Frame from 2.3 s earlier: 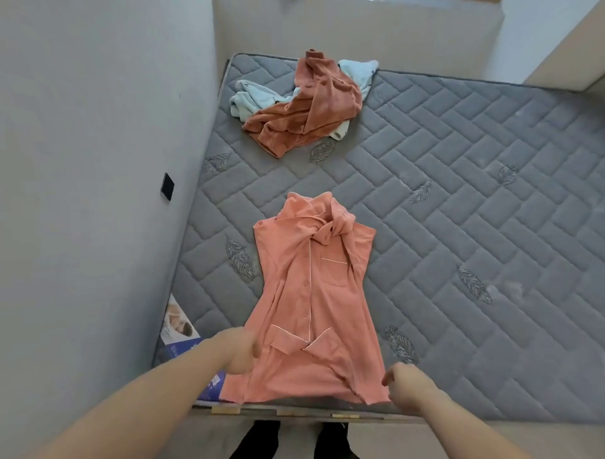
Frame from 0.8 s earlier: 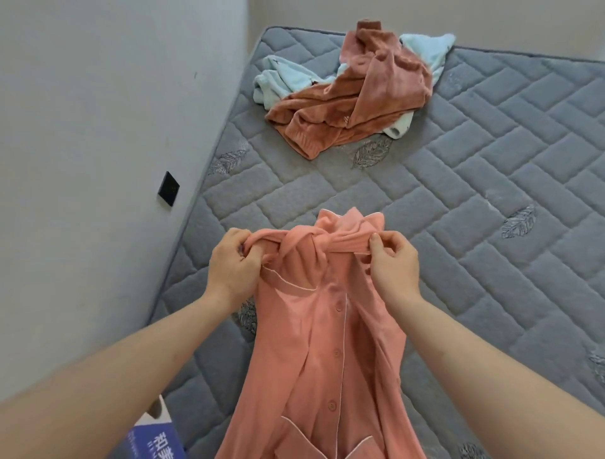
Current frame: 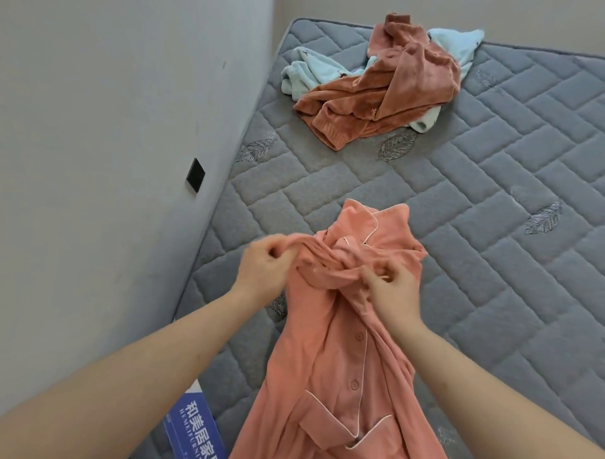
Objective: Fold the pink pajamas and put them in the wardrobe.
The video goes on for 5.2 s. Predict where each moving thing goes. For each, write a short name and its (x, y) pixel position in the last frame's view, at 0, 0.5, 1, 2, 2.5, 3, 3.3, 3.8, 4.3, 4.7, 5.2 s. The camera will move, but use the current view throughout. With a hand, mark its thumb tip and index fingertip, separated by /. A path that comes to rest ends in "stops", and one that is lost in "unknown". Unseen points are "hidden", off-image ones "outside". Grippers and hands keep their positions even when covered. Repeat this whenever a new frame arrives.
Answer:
pink pajama top: (340, 341) (346, 330) (347, 318) (355, 325) (354, 341) (352, 337) (352, 335) (356, 331) (355, 336) (356, 335) (365, 357)
left hand: (293, 243)/(285, 259) (214, 273)/(195, 278) (262, 258)/(259, 233) (241, 284)/(216, 261) (239, 259)/(227, 245) outside outside outside/(291, 418) outside outside outside
right hand: (368, 268)/(370, 270) (500, 293)/(526, 290) (409, 279)/(429, 253) (515, 311)/(512, 309) (524, 332)/(556, 323) outside outside outside/(399, 450) outside outside outside

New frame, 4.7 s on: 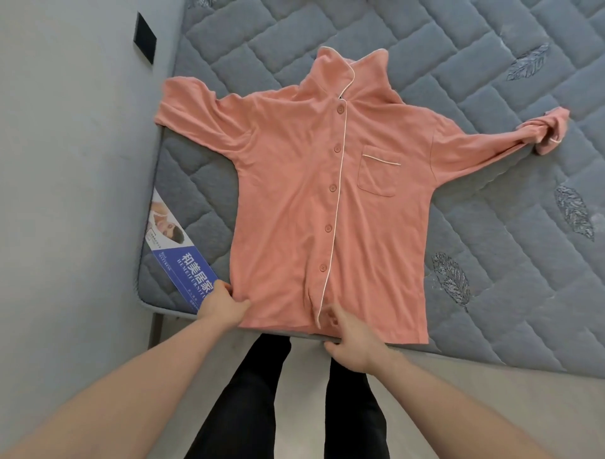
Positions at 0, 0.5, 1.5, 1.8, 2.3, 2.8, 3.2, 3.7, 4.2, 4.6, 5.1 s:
pink pajama top: (333, 194) (339, 201) (345, 202) (345, 202) (339, 174) (379, 163) (440, 156) (420, 173) (380, 211) (389, 207) (388, 200)
left hand: (249, 301)/(232, 295) (298, 296)/(288, 305) (223, 224)/(217, 232) (217, 139)/(197, 151) (188, 66)/(167, 60) (332, 20)/outside (486, 16)/outside (448, 181)/(456, 160) (317, 275)/(304, 257) (331, 269)/(325, 272) (412, 319)/(410, 298)
right hand: (330, 344)/(321, 319) (370, 331)/(358, 322) (338, 236)/(331, 226) (300, 203)/(307, 176) (288, 211)/(293, 190) (400, 162)/(401, 143) (491, 181)/(497, 164) (497, 226)/(503, 212) (418, 280)/(421, 266) (413, 306)/(422, 289) (451, 289)/(441, 279)

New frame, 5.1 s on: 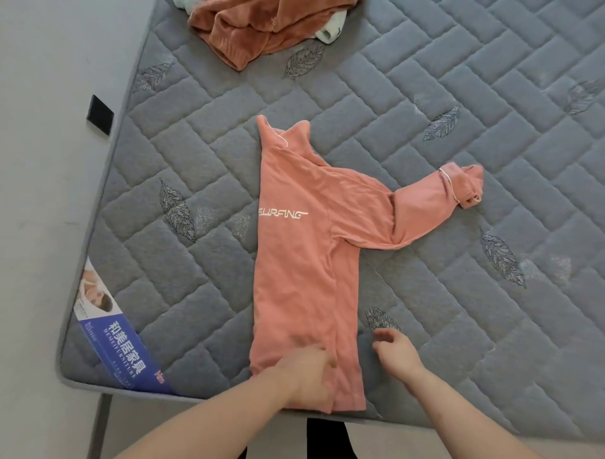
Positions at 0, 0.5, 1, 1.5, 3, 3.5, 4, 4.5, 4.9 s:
pink pajama top: (308, 260) (316, 257) (316, 246) (307, 243) (304, 268) (301, 266) (305, 263) stops
left hand: (330, 389)/(334, 362) (315, 262)/(318, 219) (315, 262)/(319, 215) (289, 239)/(295, 214) (250, 269)/(254, 252) (251, 278)/(255, 261) (298, 277)/(302, 258) (268, 344)/(255, 324) (274, 363)/(263, 364)
right hand: (379, 349)/(373, 337) (396, 240)/(413, 243) (437, 172)/(455, 185) (350, 183)/(337, 164) (309, 231)/(346, 252) (333, 254)/(327, 248) (328, 263)/(331, 271) (331, 333)/(364, 326) (336, 360)/(341, 367)

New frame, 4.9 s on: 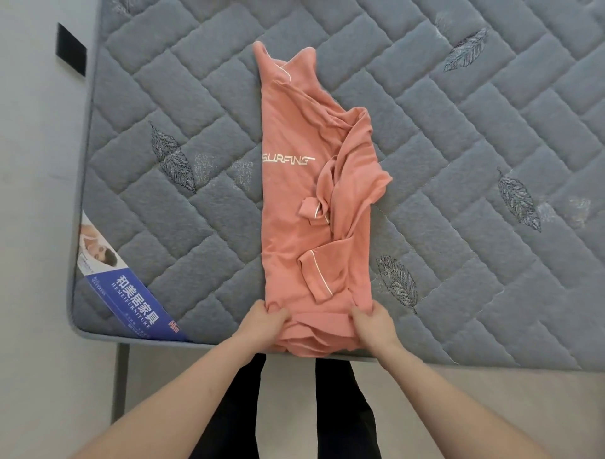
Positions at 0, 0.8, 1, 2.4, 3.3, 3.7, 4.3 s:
pink pajama top: (317, 213) (318, 170) (319, 172) (314, 201) (308, 211) (302, 218) (427, 297)
left hand: (287, 310)/(276, 311) (286, 219)/(256, 214) (292, 222)/(279, 228) (272, 173)/(252, 167) (280, 188)/(257, 168) (289, 215)/(288, 200) (379, 289)/(379, 273)
right hand: (349, 305)/(353, 312) (344, 210)/(391, 201) (341, 214)/(367, 213) (347, 185)/(361, 186) (347, 218)/(377, 201) (329, 242)/(336, 233) (521, 335)/(494, 264)

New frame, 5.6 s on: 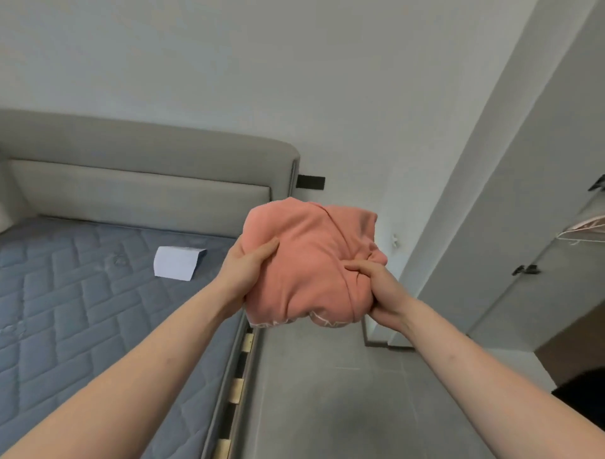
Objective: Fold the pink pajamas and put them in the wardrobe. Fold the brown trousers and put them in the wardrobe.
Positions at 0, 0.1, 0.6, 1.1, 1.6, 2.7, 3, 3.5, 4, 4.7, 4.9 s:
pink pajama top: (310, 263) (349, 238) (452, 154) (592, 115) outside outside outside outside outside outside outside
left hand: (277, 239)/(268, 233) (317, 216)/(309, 214) (427, 158)/(425, 145) (572, 110)/(569, 106) outside outside outside outside outside (522, 153)/(526, 138) (420, 180)/(419, 165)
right hand: (335, 268)/(330, 254) (371, 248)/(378, 232) (479, 184)/(474, 182) outside outside outside outside outside outside (582, 148)/(589, 131) (474, 166)/(473, 150)

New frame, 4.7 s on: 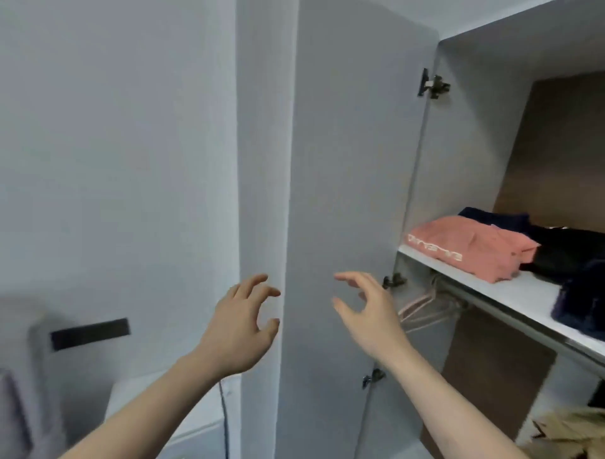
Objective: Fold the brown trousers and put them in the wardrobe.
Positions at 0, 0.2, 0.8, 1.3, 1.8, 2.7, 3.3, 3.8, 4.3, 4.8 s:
left hand: (268, 322)/(271, 296) (91, 439)/(101, 397) unknown
right hand: (328, 304)/(327, 283) (180, 388)/(174, 360) unknown

